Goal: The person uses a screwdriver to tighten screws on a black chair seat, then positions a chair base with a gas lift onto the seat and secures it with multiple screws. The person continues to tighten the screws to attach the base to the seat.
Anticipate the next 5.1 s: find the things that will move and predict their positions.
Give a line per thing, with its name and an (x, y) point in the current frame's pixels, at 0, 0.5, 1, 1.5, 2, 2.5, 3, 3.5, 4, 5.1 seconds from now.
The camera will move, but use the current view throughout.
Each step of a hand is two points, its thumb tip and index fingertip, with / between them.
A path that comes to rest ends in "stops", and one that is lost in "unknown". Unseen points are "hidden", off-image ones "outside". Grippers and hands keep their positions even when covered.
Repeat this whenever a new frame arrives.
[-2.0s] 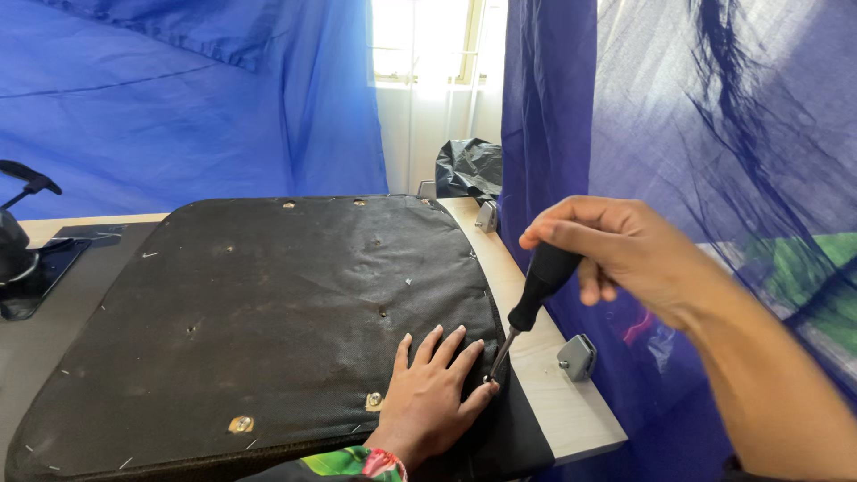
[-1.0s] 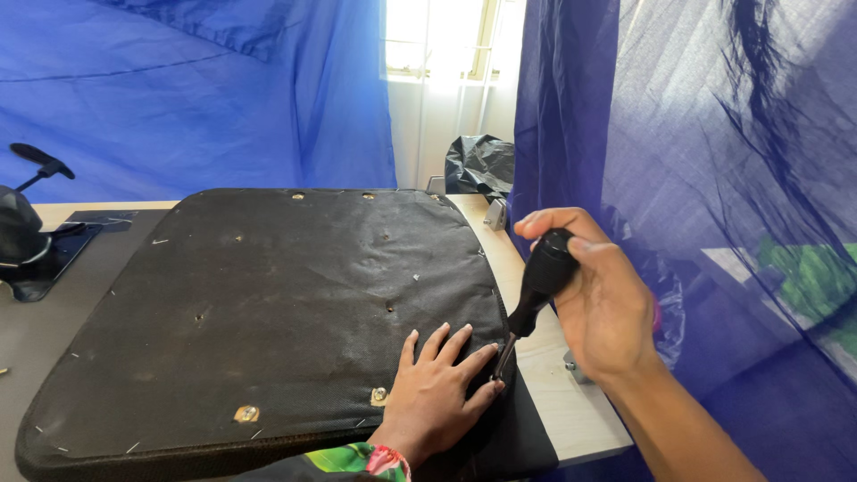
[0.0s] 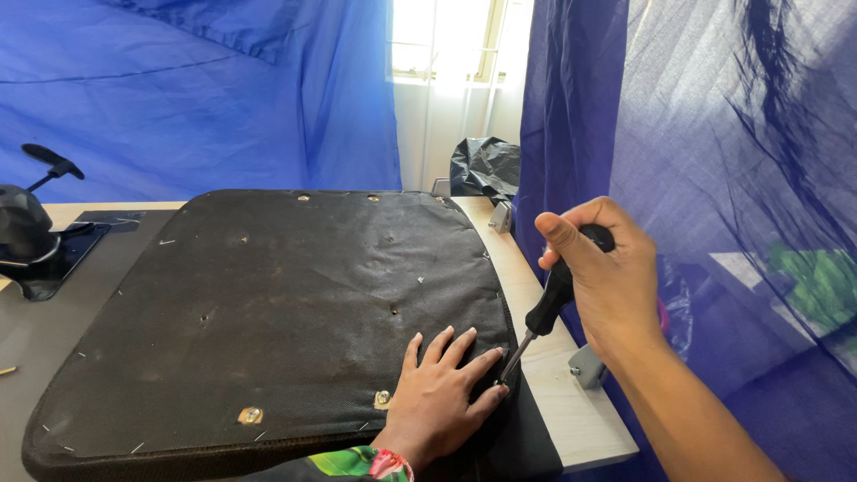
right hand: (542, 219)/(556, 232) (577, 236)/(545, 221) (529, 233)/(569, 230) (570, 261)/(578, 242) (563, 247)/(582, 224) (564, 259)/(597, 262) (579, 256)/(628, 277) (608, 266)/(611, 256) (586, 276)/(572, 254) (579, 254)/(567, 250)

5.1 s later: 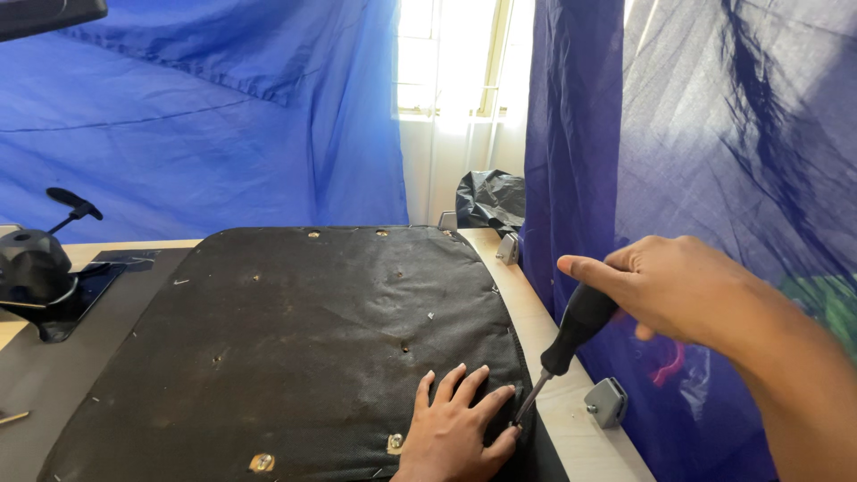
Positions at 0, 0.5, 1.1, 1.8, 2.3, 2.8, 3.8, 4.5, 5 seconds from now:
right hand: (586, 291)/(573, 286) (596, 293)/(638, 305) (608, 297)/(617, 289) (623, 298)/(599, 277) (604, 307)/(593, 287) (582, 292)/(622, 299) (577, 299)/(602, 292) (553, 285)/(589, 289) (574, 307)/(569, 282)

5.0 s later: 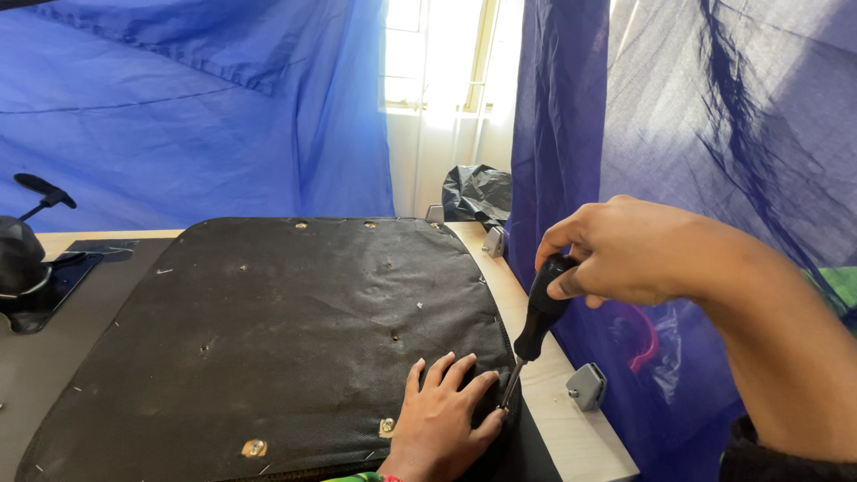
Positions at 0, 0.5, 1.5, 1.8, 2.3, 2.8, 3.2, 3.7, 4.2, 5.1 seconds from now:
black-handled screwdriver: (534, 332) (529, 336) (518, 327) (513, 332) (519, 337) (524, 336) (518, 333) (531, 341) (536, 337) (516, 319)
small silver screw: (502, 408) (501, 414) (497, 410) (501, 409) (501, 408) (503, 407) (504, 406) (505, 409) (506, 413) (481, 428)
left hand: (500, 418)/(491, 374) (521, 442)/(488, 371) (510, 435)/(479, 362) (507, 435)/(478, 361) (505, 433)/(477, 359) (504, 432)/(478, 359) (504, 432)/(478, 360) (505, 432)/(478, 360) (497, 417)/(478, 367) (452, 415)/(438, 358)
right hand: (552, 295)/(547, 273) (530, 300)/(533, 279) (513, 306)/(508, 236) (525, 292)/(517, 239) (545, 291)/(534, 245) (515, 277)/(540, 250) (524, 274)/(520, 240) (509, 268)/(530, 266) (545, 283)/(551, 248) (522, 269)/(557, 251)

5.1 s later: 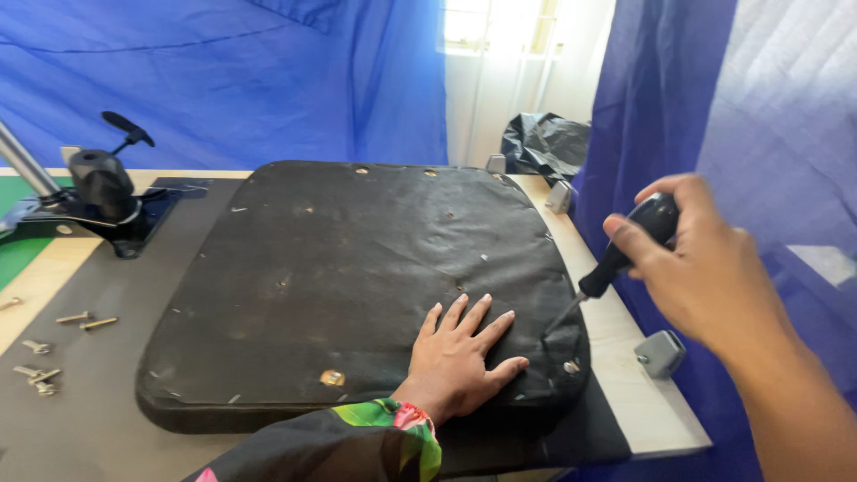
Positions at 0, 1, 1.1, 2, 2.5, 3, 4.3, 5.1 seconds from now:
black-handled screwdriver: (605, 272) (423, 299) (413, 298) (365, 281) (256, 298) (246, 294) (77, 310) (81, 291)
chair base with gas lift and mounting plate: (67, 208) (67, 208) (67, 208) (67, 208) (67, 208) (67, 208) (67, 208) (111, 200)
left hand: (525, 364)/(508, 311) (419, 363)/(408, 310) (420, 361)/(404, 308) (328, 341)/(326, 297) (235, 323)/(227, 284) (219, 325)/(215, 287) (79, 285)/(89, 268) (129, 190)/(121, 178)
right hand: (618, 220)/(657, 203) (432, 340)/(454, 303) (426, 339)/(440, 302) (373, 319)/(396, 298) (254, 314)/(294, 319) (246, 310)/(278, 328) (99, 314)/(127, 325) (169, 229)/(219, 203)

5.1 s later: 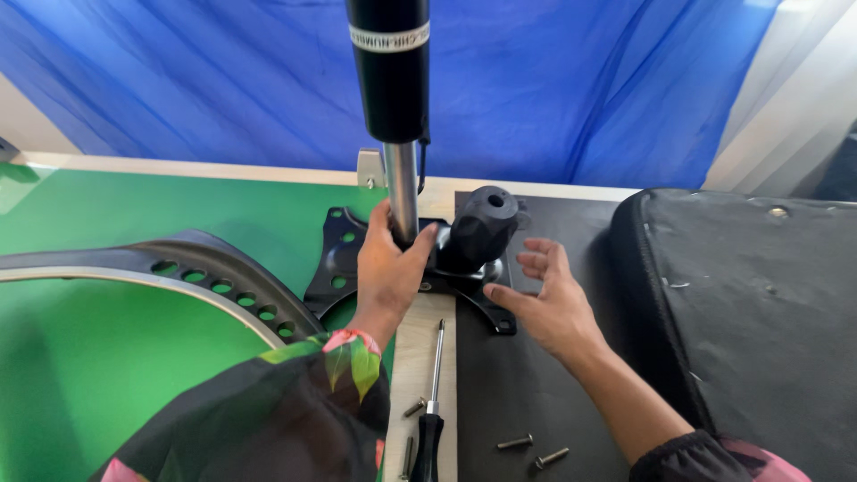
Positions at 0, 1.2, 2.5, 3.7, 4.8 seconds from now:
chair base with gas lift and mounting plate: (410, 246) (410, 236) (516, 210) outside outside
left hand: (432, 230)/(400, 203) (448, 219)/(429, 231) (560, 157)/(527, 187) outside outside/(764, 301)
right hand: (490, 292)/(531, 245) (445, 257)/(465, 233) (566, 229)/(591, 217) outside outside

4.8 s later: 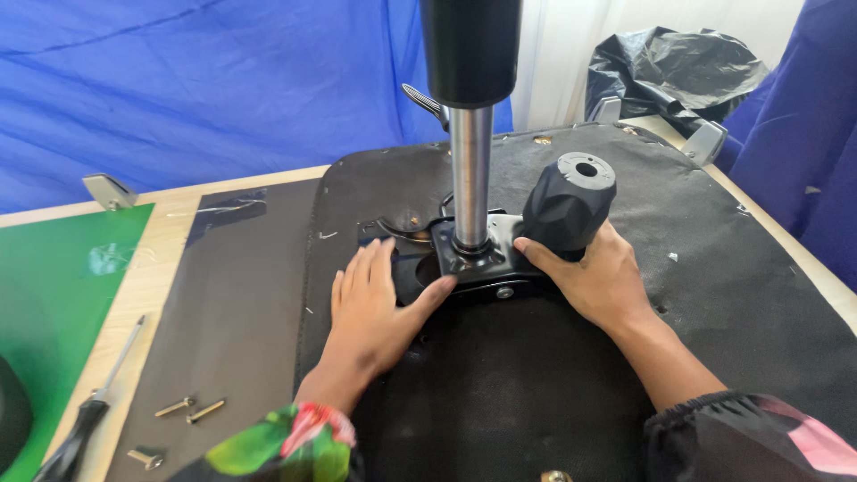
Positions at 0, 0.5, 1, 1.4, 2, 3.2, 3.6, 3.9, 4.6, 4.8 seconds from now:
chair base with gas lift and mounting plate: (471, 249) (466, 249) (482, 254) (490, 251) stops
left hand: (450, 286)/(389, 239) (442, 322)/(360, 257) (458, 321)/(380, 256) (467, 312)/(392, 255) (472, 311)/(396, 253) (471, 311)/(395, 257) (470, 312)/(394, 259) (469, 312)/(394, 258) (454, 314)/(390, 269) (447, 321)/(390, 277)
right hand: (522, 246)/(545, 229) (522, 259)/(549, 233) (540, 252)/(559, 243) (550, 248)/(570, 241) (551, 248)/(581, 243) (554, 252)/(581, 238) (555, 253)/(580, 235) (554, 253)/(580, 236) (642, 256)/(645, 229) (668, 275)/(656, 259)

